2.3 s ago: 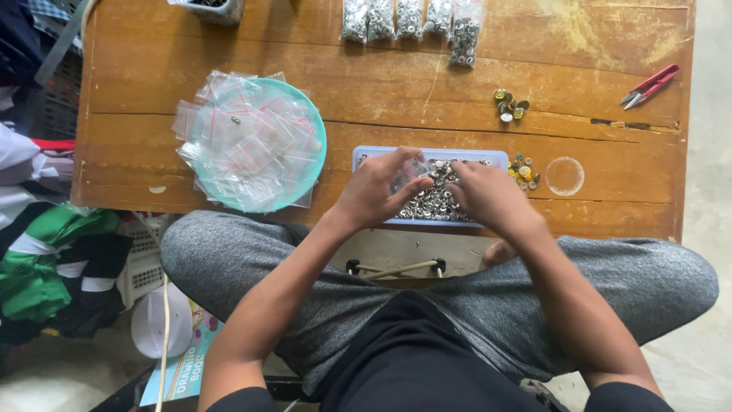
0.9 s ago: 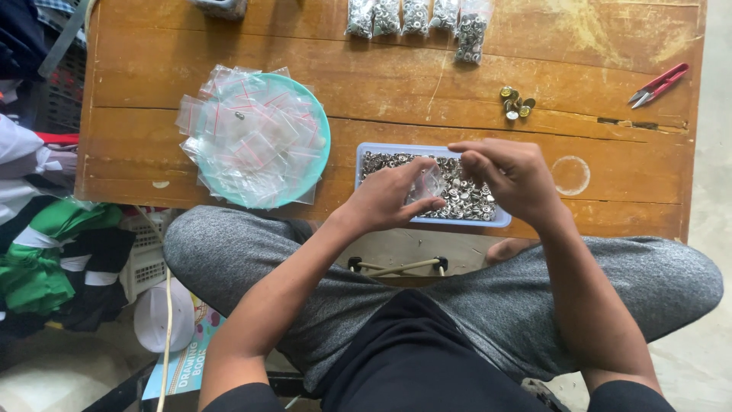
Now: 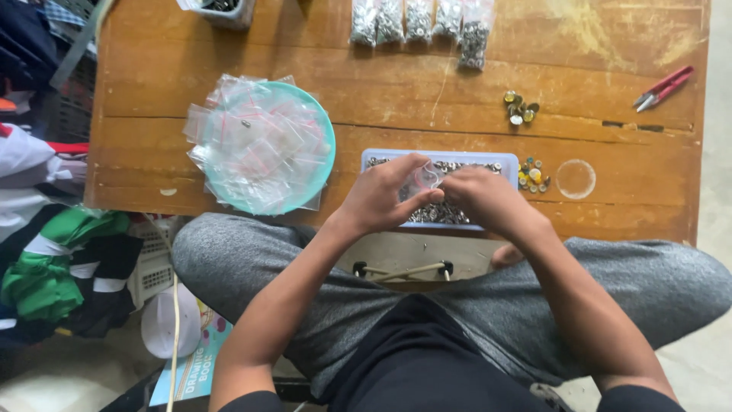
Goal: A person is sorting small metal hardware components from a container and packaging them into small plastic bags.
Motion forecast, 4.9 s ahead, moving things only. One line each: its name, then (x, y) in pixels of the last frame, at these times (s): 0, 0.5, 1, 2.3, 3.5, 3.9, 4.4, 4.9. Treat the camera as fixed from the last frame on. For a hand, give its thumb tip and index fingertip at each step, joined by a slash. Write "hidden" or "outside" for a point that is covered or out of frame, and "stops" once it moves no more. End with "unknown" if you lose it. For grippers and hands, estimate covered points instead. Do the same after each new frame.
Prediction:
right hand: (450, 193)/(437, 187) (453, 179)/(444, 169) (456, 178)/(441, 170) (462, 178)/(450, 172) (468, 186)/(462, 181) (435, 205)/(432, 208) (454, 184)/(442, 175) (448, 178)/(437, 169)

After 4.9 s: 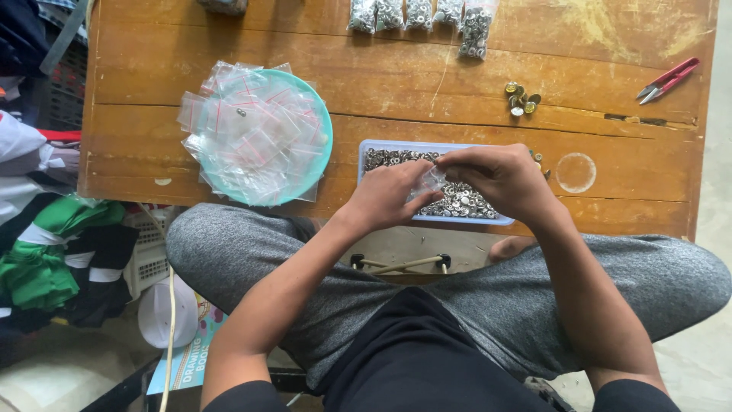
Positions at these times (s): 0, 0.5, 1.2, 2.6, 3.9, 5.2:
small clear zip bag: (427, 183) (419, 177) (415, 171) (422, 183) (422, 177) (422, 183)
left hand: (439, 195)/(434, 169) (432, 185)/(426, 170) (428, 183)/(412, 166) (433, 194)/(425, 174) stops
right hand: (452, 170)/(441, 161) (456, 178)/(442, 173) (428, 187)/(439, 194) (447, 172)/(433, 163) (457, 180)/(448, 166) (451, 179)/(441, 164)

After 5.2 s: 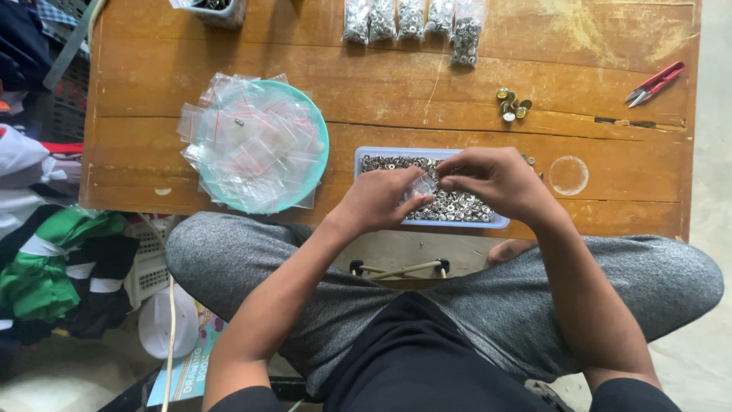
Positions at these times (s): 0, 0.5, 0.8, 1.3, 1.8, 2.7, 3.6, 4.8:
left hand: (428, 199)/(425, 178) (426, 202)/(424, 181) (428, 202)/(426, 181) (429, 201)/(425, 180) (429, 200)/(427, 181) (429, 202)/(425, 182) (431, 206)/(436, 153) (436, 205)/(429, 193)

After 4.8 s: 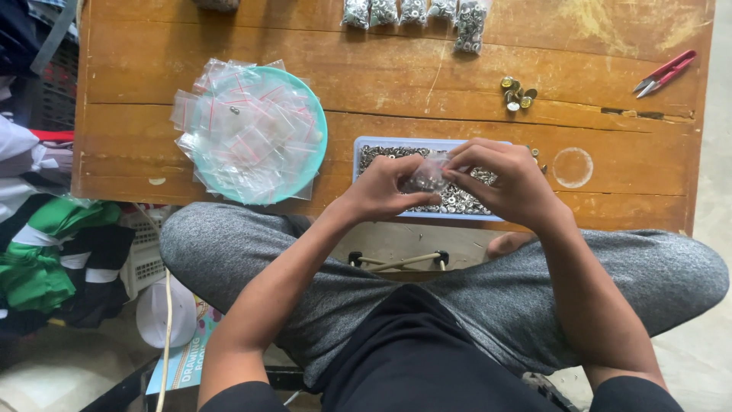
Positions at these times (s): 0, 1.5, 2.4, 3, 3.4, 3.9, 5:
small clear zip bag: (428, 173) (420, 167) (414, 171) (420, 180) (426, 190) (424, 189) (416, 163)
left hand: (440, 198)/(432, 185) (445, 190)/(430, 162) (441, 186)/(434, 170) (446, 194)/(435, 180) (437, 207)/(429, 187) (441, 202)/(432, 181) (426, 163)/(417, 165)
right hand: (447, 173)/(449, 171) (449, 160)/(442, 153) (440, 181)/(438, 176) (444, 182)/(438, 173) (443, 177)/(440, 176) (444, 164)/(448, 167) (437, 167)/(440, 158)

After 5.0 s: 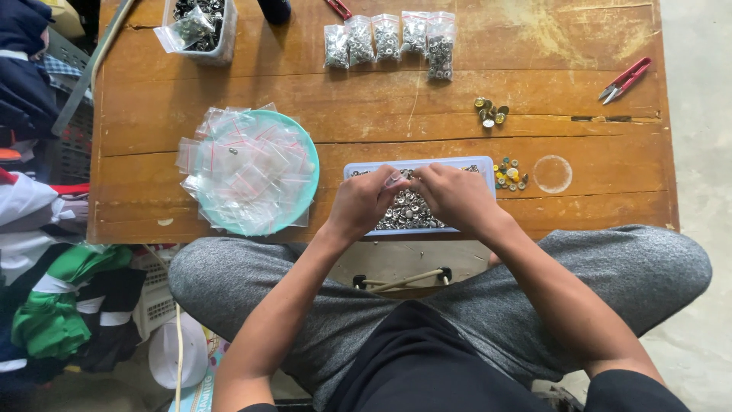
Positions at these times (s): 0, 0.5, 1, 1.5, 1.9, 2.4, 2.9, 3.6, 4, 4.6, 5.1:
small clear zip bag: (395, 183) (397, 186) (400, 191) (399, 191) (401, 190) (401, 200) stops
left hand: (403, 182)/(396, 185) (411, 187)/(401, 185) (419, 201)/(408, 183) (418, 198)/(406, 186) (418, 199)/(407, 185) (419, 210)/(406, 195) (413, 200)/(403, 192) (420, 207)/(408, 197) (419, 209)/(406, 197) (420, 210)/(403, 197) (418, 206)/(409, 190)
right hand: (416, 184)/(418, 176) (425, 197)/(420, 192) (424, 192)/(426, 193) (421, 183)/(420, 180) (418, 183)/(426, 185) (411, 194)/(409, 183) (434, 202)/(416, 190) (428, 185)/(422, 185) (429, 179)/(419, 180) (423, 192)/(404, 191) (428, 182)/(408, 178)

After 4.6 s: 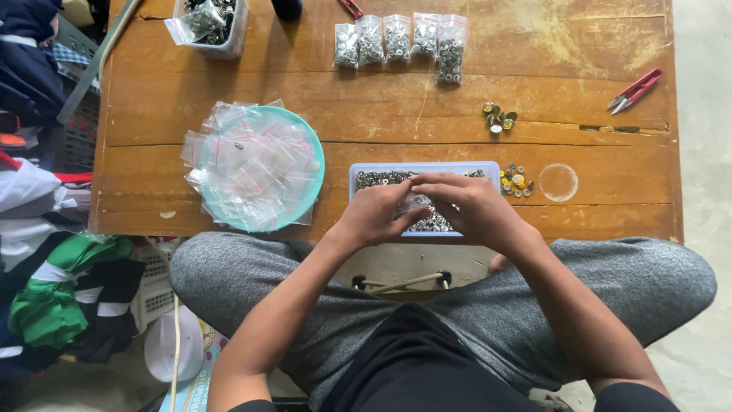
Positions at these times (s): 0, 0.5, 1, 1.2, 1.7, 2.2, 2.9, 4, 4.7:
small clear zip bag: (412, 205) (409, 201) (407, 189) (405, 192) (409, 198) (408, 200) (394, 191) (393, 192) (399, 196)
left hand: (428, 214)/(411, 200) (426, 209)/(417, 193) (420, 197)/(413, 181) (419, 204)/(410, 182) (416, 212)/(409, 192) (416, 212)/(411, 196) (422, 195)/(424, 205) (421, 202)/(426, 201) (418, 196)/(420, 183)
right hand: (432, 196)/(413, 194) (437, 186)/(417, 181) (439, 211)/(427, 196) (438, 208)/(425, 207) (439, 193)/(431, 189) (432, 189)/(424, 179) (420, 188)/(408, 177) (426, 196)/(416, 186) (433, 192)/(415, 189)

